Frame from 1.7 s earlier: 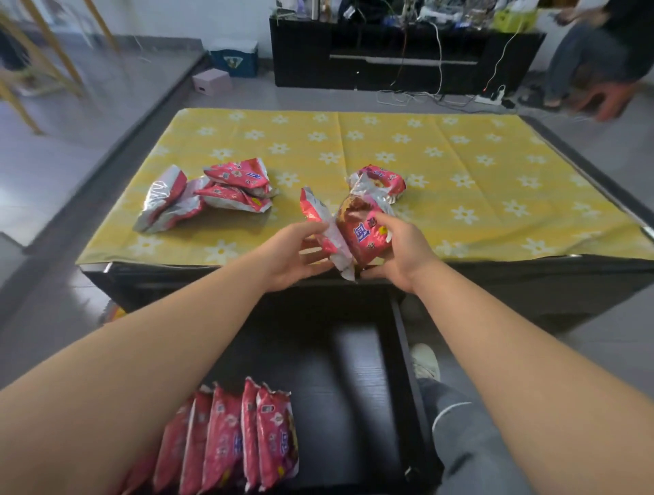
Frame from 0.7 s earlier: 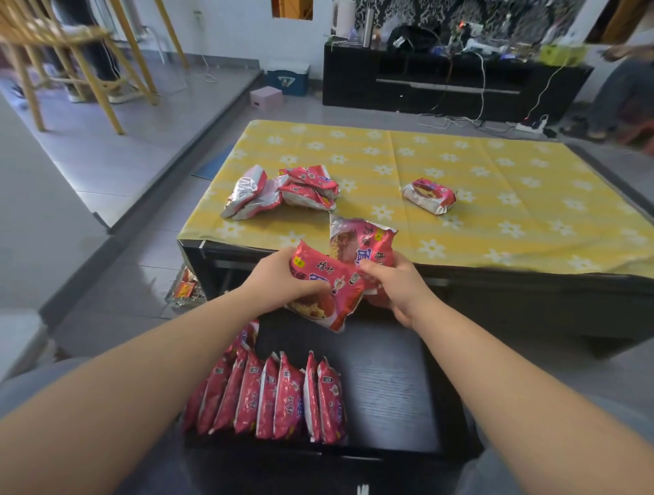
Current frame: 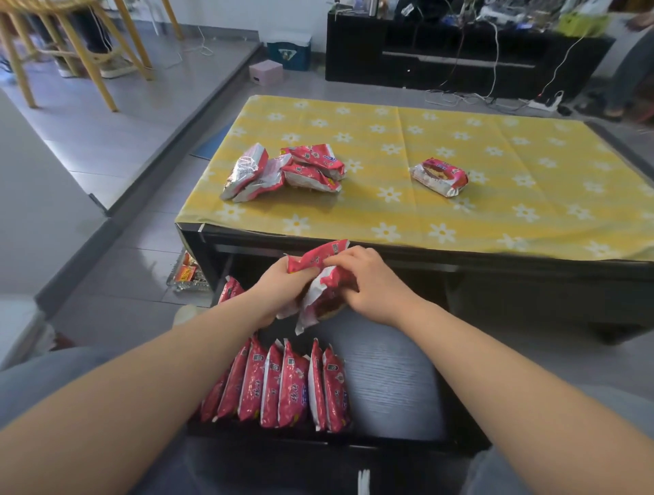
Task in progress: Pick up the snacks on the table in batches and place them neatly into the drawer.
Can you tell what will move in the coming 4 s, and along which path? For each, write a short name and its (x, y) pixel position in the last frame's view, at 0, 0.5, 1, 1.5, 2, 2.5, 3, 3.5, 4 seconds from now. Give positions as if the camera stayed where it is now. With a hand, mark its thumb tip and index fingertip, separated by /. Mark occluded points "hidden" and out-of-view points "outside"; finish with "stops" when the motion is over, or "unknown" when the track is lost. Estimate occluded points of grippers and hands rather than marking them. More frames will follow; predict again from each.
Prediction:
pink snack packet: (312, 261) (292, 289) (261, 304) (254, 309) (258, 331) (255, 298) stops
pink snack packet: (323, 294) (312, 292) (280, 316) (279, 310) (283, 324) (275, 319) stops
pink snack packet: (311, 179) (311, 179) (311, 179) (311, 179) (311, 179) (311, 179) (311, 179) (298, 192) (302, 226)
pink snack packet: (329, 171) (329, 171) (329, 171) (329, 171) (329, 171) (329, 171) (329, 171) (319, 186) (329, 210)
left hand: (322, 265)/(319, 278) (298, 271)/(298, 280) (267, 295)/(258, 290) (256, 305)/(253, 266) (274, 293)/(269, 257) (301, 243)/(297, 211) (317, 181)/(311, 190) (307, 178)/(311, 183) (289, 204)/(308, 211)
right hand: (344, 287)/(329, 260) (306, 294)/(311, 271) (266, 320)/(271, 291) (257, 340)/(268, 286) (285, 314)/(280, 274) (337, 236)/(336, 212) (327, 174)/(338, 142) (310, 196)/(313, 175) (332, 201)/(322, 184)

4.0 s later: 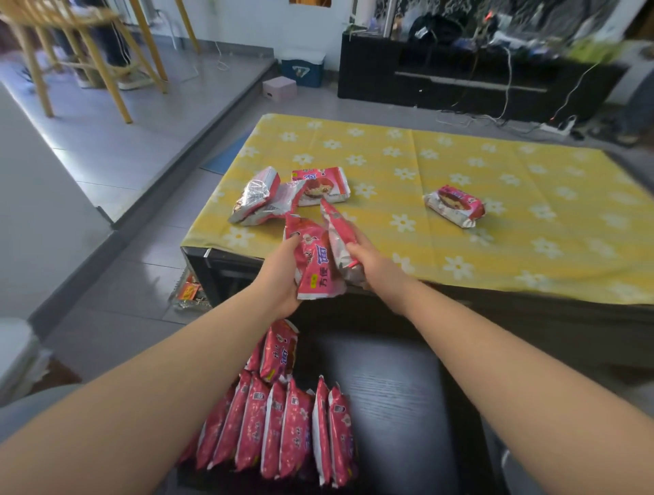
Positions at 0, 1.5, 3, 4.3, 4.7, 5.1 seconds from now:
pink snack packet: (313, 259) (299, 345) (290, 339) stops
pink snack packet: (342, 243) (314, 343) (311, 355) stops
pink and silver snack packet: (255, 194) (255, 194) (255, 194) (259, 195) (270, 231) (313, 278)
pink and silver snack packet: (279, 203) (279, 203) (279, 203) (287, 218) (325, 226) (341, 268)
left hand: (300, 236)/(320, 243) (307, 326)/(297, 298) (280, 275)/(279, 240) (248, 188)/(254, 192) (245, 215)/(259, 224) (277, 237)/(308, 244)
right hand: (347, 235)/(337, 216) (314, 332)/(321, 318) (310, 254)/(310, 258) (297, 212)/(297, 213) (335, 213)/(331, 210) (339, 241)/(340, 241)

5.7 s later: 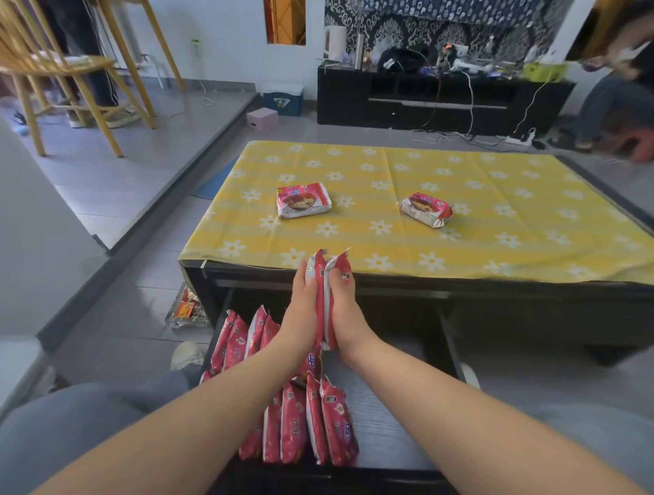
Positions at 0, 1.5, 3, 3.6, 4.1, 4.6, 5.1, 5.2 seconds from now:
pink and silver snack packet: (318, 296) (317, 323) (317, 347) stops
pink and silver snack packet: (335, 291) (337, 320) (330, 346) (335, 357) stops
pink snack packet: (304, 200) (304, 200) (304, 200) (304, 200) (309, 194) (314, 202) (318, 248) (310, 251)
pink snack packet: (426, 209) (426, 209) (426, 209) (426, 209) (425, 203) (407, 210) (381, 249) (379, 254)
left hand: (311, 268)/(306, 254) (326, 303)/(329, 310) (298, 331)/(289, 305) (325, 259)/(327, 239) (328, 214)/(321, 194) (327, 213)/(323, 199) (338, 260)/(318, 238) (331, 266)/(307, 242)
right hand: (326, 268)/(325, 260) (338, 319)/(336, 301) (306, 338)/(337, 315) (359, 256)/(370, 232) (399, 220)/(413, 194) (411, 221)/(401, 204) (384, 268)/(383, 247) (385, 275)/(384, 253)

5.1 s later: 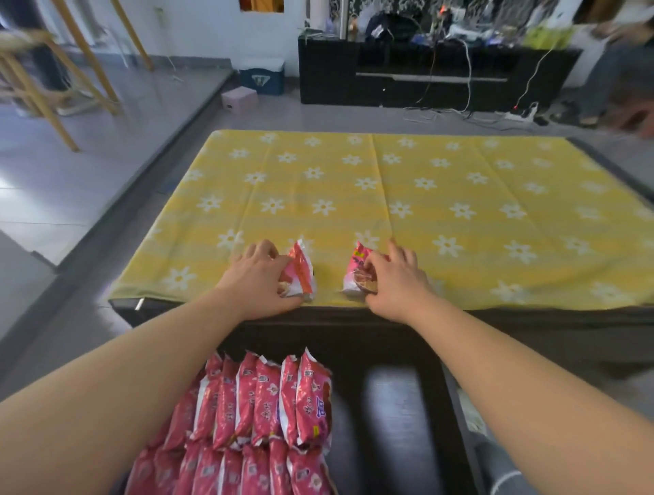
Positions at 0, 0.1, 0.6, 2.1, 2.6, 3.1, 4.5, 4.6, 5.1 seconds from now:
pink snack packet: (286, 274) (275, 279) (261, 337) (246, 366) (277, 374) (274, 373) (273, 368) (274, 370) (271, 378)
pink snack packet: (366, 272) (363, 280) (329, 351) (282, 389) (292, 406) (288, 401) (310, 409) (311, 407) (314, 425)
left hand: (309, 294)/(286, 258) (301, 302)/(272, 265) (296, 359)/(242, 276) (277, 358)/(281, 354) (290, 358)/(307, 362) (288, 361)/(292, 349) (266, 352)/(280, 352) (268, 354)/(282, 356) (266, 359)/(281, 357)
right hand: (371, 297)/(369, 268) (371, 309)/(370, 279) (342, 374)/(331, 296) (315, 379)/(295, 330) (249, 407)/(288, 351) (248, 437)/(310, 335) (302, 428)/(321, 368) (307, 431)/(318, 362) (303, 376)/(320, 344)

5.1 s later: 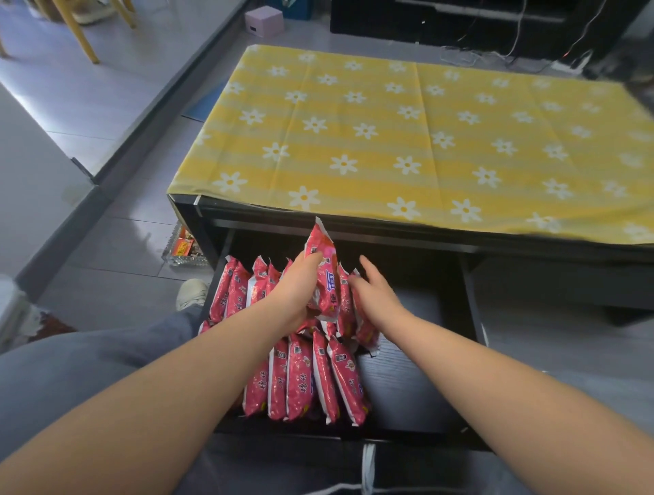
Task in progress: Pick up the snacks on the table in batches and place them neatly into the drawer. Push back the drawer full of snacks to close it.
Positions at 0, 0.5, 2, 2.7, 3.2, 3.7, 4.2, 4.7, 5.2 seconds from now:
pink snack packet: (323, 268) (380, 381) (386, 303) (388, 299) (395, 313) (375, 303) (369, 303) (376, 315) (423, 425)
left hand: (319, 252)/(327, 258) (334, 282)/(339, 283) (341, 283)/(328, 254) (349, 290)/(324, 277) (380, 313)/(363, 297) (320, 304)/(296, 285) (307, 303)/(287, 272) (308, 302)/(292, 267) (316, 418)/(326, 333)
right hand: (346, 275)/(360, 253) (364, 307)/(357, 291) (337, 315)/(376, 309) (335, 335)/(376, 302) (334, 355)/(379, 312) (327, 359)/(375, 306) (327, 359)/(372, 305) (329, 358)/(373, 302) (350, 430)/(347, 326)

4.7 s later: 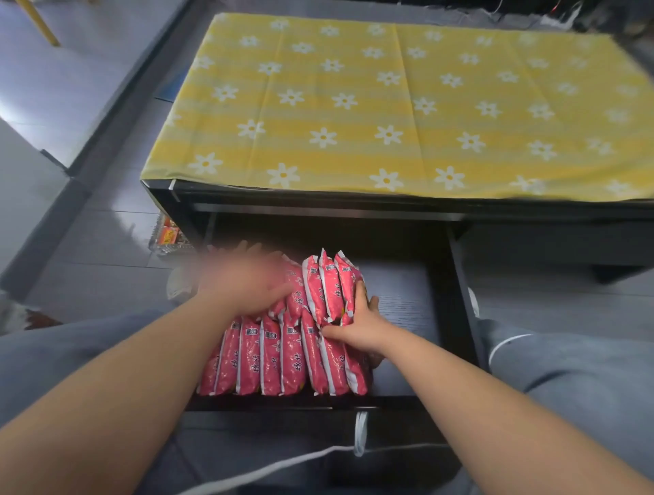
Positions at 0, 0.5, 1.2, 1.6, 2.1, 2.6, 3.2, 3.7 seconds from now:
pink snack packet: (348, 285) (373, 381) (373, 381) (373, 381) hidden hidden hidden hidden
black wooden drawer: (335, 311) (335, 311) (336, 302) (332, 277) (329, 258) (332, 243) (327, 229) (327, 232)
left hand: (295, 281)/(277, 247) (307, 391)/(313, 310) (291, 373)/(307, 300) (281, 314)/(257, 263) (216, 257)/(226, 278) (211, 240)/(225, 255) (224, 203)/(234, 218) (243, 205)/(248, 217)
right hand: (318, 334)/(361, 277) (341, 399)/(333, 301) (370, 365)/(343, 300) (383, 316)/(399, 277) (431, 267)/(425, 285) (449, 247)/(430, 262) (443, 214)/(421, 226) (424, 211)/(418, 226)

